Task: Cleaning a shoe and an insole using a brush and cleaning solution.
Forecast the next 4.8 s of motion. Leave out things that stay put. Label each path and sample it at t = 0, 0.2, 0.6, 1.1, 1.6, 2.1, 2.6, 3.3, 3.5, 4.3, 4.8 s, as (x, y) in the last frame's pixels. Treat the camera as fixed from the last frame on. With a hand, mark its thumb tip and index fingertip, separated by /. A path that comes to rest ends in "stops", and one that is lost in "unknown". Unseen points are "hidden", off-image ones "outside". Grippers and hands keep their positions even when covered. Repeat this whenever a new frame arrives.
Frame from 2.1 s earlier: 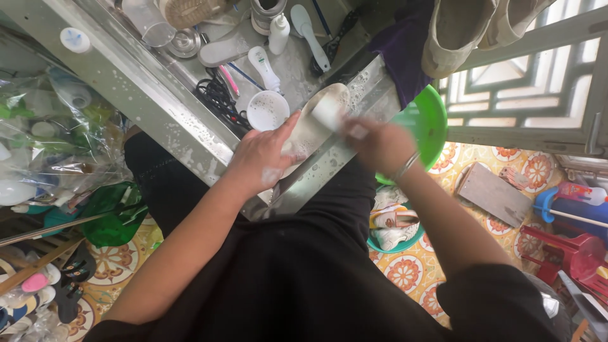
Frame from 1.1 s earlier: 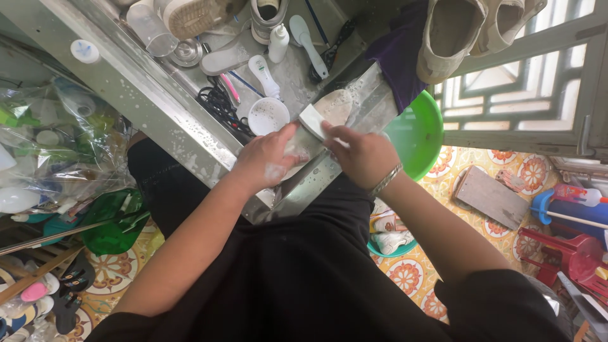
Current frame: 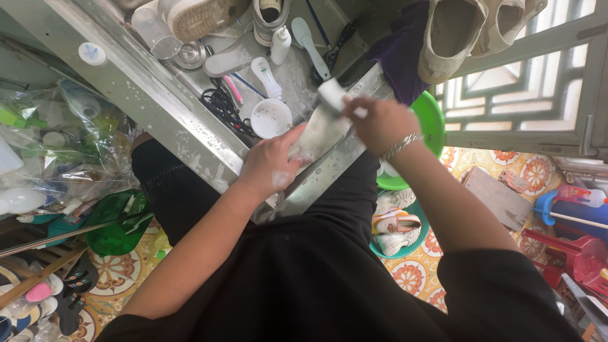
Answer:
white scrub brush: (341, 101) (337, 107) (329, 110) (326, 112) (325, 126) (322, 135) (338, 133) (327, 154) (344, 129) (333, 146) (338, 128)
left hand: (305, 158)/(304, 124) (305, 158)/(303, 124) (305, 160)/(304, 125) (306, 160)/(303, 125) (305, 160)/(297, 120) (307, 162)/(293, 106) (311, 166)/(305, 110) (309, 180)/(308, 112) stops
right hand: (345, 112)/(347, 104) (345, 114)/(346, 116) (344, 113)/(346, 107) (339, 120)/(340, 113) (345, 141)/(342, 122) (338, 143)/(338, 132) (350, 146)/(340, 132) (351, 155)/(336, 144) (358, 144)/(346, 130) (355, 148)/(339, 137) (357, 147)/(344, 130)

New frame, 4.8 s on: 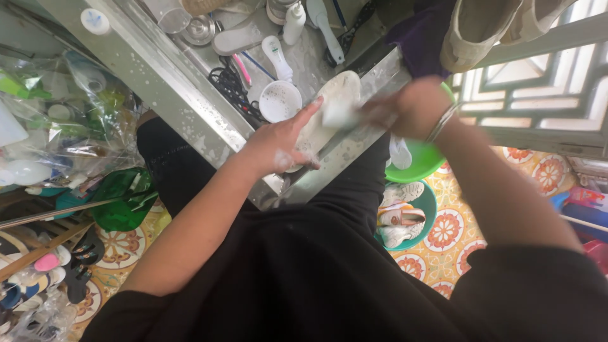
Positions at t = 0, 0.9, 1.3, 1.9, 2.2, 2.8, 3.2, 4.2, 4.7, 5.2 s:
cream insole: (326, 114) (319, 116) (320, 113) (308, 4) outside (297, 3) (291, 5) outside outside outside
white scrub brush: (348, 115) (347, 104) (377, 51) hidden hidden hidden hidden hidden hidden hidden
left hand: (317, 171)/(318, 96) (317, 164)/(314, 92) (315, 143)/(311, 85) (275, 3)/outside outside outside outside outside outside outside
right hand: (366, 136)/(354, 118) (352, 129)/(352, 114) (378, 69)/(385, 53) outside outside outside outside outside outside outside

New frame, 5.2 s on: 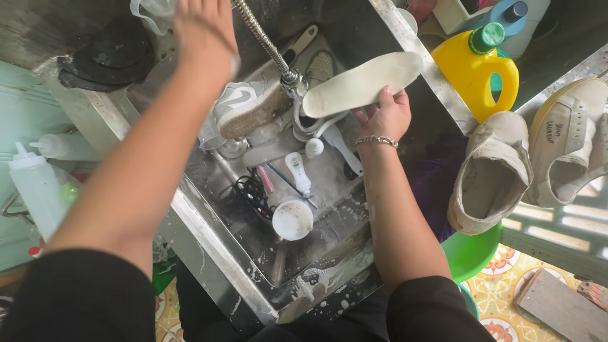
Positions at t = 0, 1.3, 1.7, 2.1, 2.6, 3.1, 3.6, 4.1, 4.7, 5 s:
cream insole: (362, 85) (197, 247) (199, 237) (204, 220) (203, 211) (213, 214) (341, 268) (349, 267) (345, 267) (342, 266)
white squeeze bottle with pointed nozzle: (313, 148) (297, 141) (335, 156) (316, 148) (326, 148) stops
white cleaning solution bottle with label: (298, 173) (298, 173) (298, 173) (298, 173) (279, 149) (287, 138) (436, 263) (394, 226) (389, 210) (383, 204)
left hand: (226, 46)/(221, 3) (174, 292)/(211, 253) (197, 272)/(218, 247) (213, 256)/(203, 239) (207, 251)/(200, 236) (217, 252)/(208, 237) (329, 289)/(323, 257) (345, 294)/(354, 261) stops
right hand: (388, 86)/(384, 81) (294, 152)/(303, 135) (331, 158)/(337, 144) (311, 150)/(317, 135) (280, 163)/(290, 142) (282, 162)/(291, 136) (442, 239)/(448, 248) (371, 215)/(389, 218) (378, 196)/(397, 185) (372, 192)/(389, 183)

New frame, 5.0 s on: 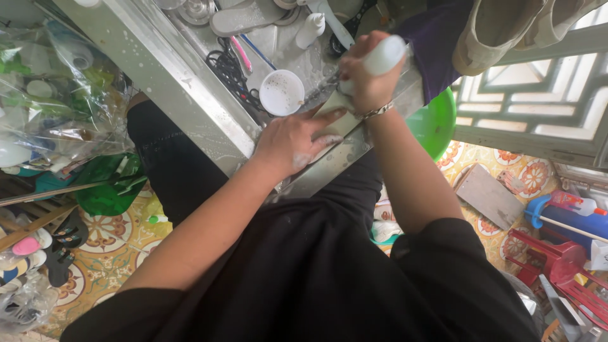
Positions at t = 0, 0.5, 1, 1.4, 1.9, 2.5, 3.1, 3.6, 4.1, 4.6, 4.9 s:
cream insole: (334, 114) (342, 113) (340, 115) (342, 108) (344, 107) (340, 109) (333, 112) (340, 108) (333, 111) (338, 109) (344, 106)
white cleaning solution bottle with label: (374, 64) (408, 40) (396, 37) (412, 53) (421, 53) (409, 66) (385, 66) (395, 47) (370, 49) (390, 33) (412, 44)
left hand: (340, 142)/(347, 111) (340, 143)/(347, 109) (339, 144)/(347, 112) (339, 141)/(345, 108) (339, 140)/(346, 106) (338, 139)/(323, 85) (336, 136)/(328, 97) stops
right hand: (364, 52)/(383, 37) (390, 37)/(407, 31) (368, 40)/(387, 29) (394, 49)/(410, 41) (393, 58)/(407, 50) (380, 70)/(392, 65) (360, 62)/(370, 59) (368, 43)/(384, 33) (359, 37)/(372, 30) (372, 31)/(387, 27) (391, 38)/(406, 31)

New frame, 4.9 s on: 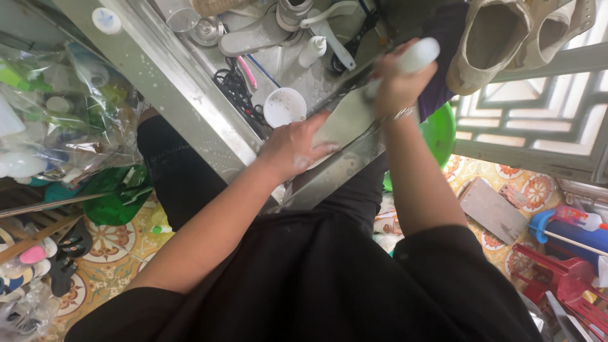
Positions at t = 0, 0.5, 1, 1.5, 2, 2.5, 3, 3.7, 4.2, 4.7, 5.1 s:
cream insole: (342, 122) (338, 122) (328, 126) (326, 125) (289, 72) (248, 87) (295, 144) (333, 140) (327, 142) (331, 140) (319, 148)
white cleaning solution bottle with label: (404, 66) (409, 74) (367, 97) (364, 99) (371, 127) (344, 124) (391, 96) (406, 94) (375, 90) (392, 70) (360, 112)
left hand: (339, 148)/(328, 112) (336, 149)/(323, 113) (334, 148)/(320, 111) (331, 148)/(316, 94) (295, 103)/(290, 83) (262, 106)/(252, 79) (273, 164)/(261, 134) (320, 166)/(317, 124) (316, 165)/(318, 121) (314, 166)/(318, 122) (312, 164)/(316, 121)
right hand: (386, 59)/(399, 52) (383, 71)/(395, 69) (357, 89)/(367, 81) (356, 85)/(361, 85) (344, 116)/(357, 122) (311, 143)/(333, 136) (364, 94)/(380, 91) (385, 77)/(404, 86) (362, 77)/(375, 81) (372, 59)/(380, 54) (356, 96)/(370, 85)

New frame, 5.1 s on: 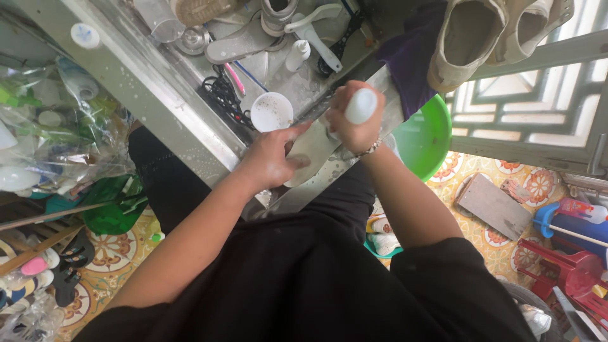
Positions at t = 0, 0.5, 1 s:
cream insole: (313, 147) (316, 128) (299, 23)
white cleaning solution bottle with label: (354, 110) (415, 113) (406, 117)
left hand: (306, 164)/(309, 121) (295, 145)/(300, 111) (274, 35)/(260, 16)
right hand: (350, 94)/(363, 83) (398, 91)/(418, 93) (404, 102)/(413, 108)

